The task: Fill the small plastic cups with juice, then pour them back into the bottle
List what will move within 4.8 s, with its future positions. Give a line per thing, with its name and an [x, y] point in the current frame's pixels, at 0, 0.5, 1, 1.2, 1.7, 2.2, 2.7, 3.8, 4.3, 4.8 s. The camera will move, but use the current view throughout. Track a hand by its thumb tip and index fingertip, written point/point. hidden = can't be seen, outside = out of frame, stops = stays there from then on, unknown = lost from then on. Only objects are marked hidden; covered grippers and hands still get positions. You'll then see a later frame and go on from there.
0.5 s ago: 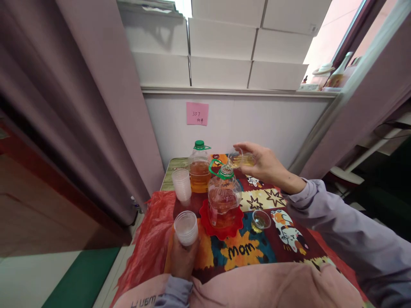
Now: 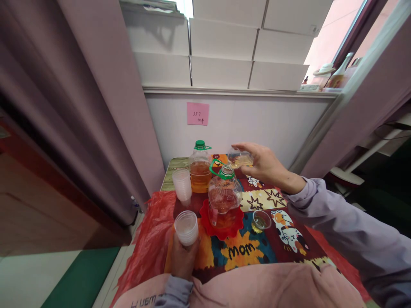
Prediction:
stack of small plastic cups: [187, 231] [187, 231] [188, 230] [190, 232] [198, 240] [191, 236] stops
small clear plastic cup: [241, 159] [239, 160] [232, 162] [234, 160] [213, 225] [192, 229] [188, 224] [191, 224] stops
small clear plastic cup: [261, 222] [261, 222] [261, 222] [261, 222] [261, 222] [261, 222] [262, 220] [245, 160] [242, 160] [240, 159]
left hand: [197, 235]/[186, 230] [198, 236]/[187, 230] [198, 236]/[187, 230] [200, 237]/[189, 231] [204, 243]/[194, 230] [201, 238]/[189, 229] [201, 236]/[188, 233] stops
right hand: [245, 165]/[230, 149] [244, 165]/[226, 149] [239, 162]/[216, 159] [237, 167]/[222, 152] [207, 238]/[212, 202] [230, 252]/[244, 211] [254, 223]/[261, 214] [239, 170]/[236, 151] [242, 166]/[232, 148] [243, 163]/[228, 147]

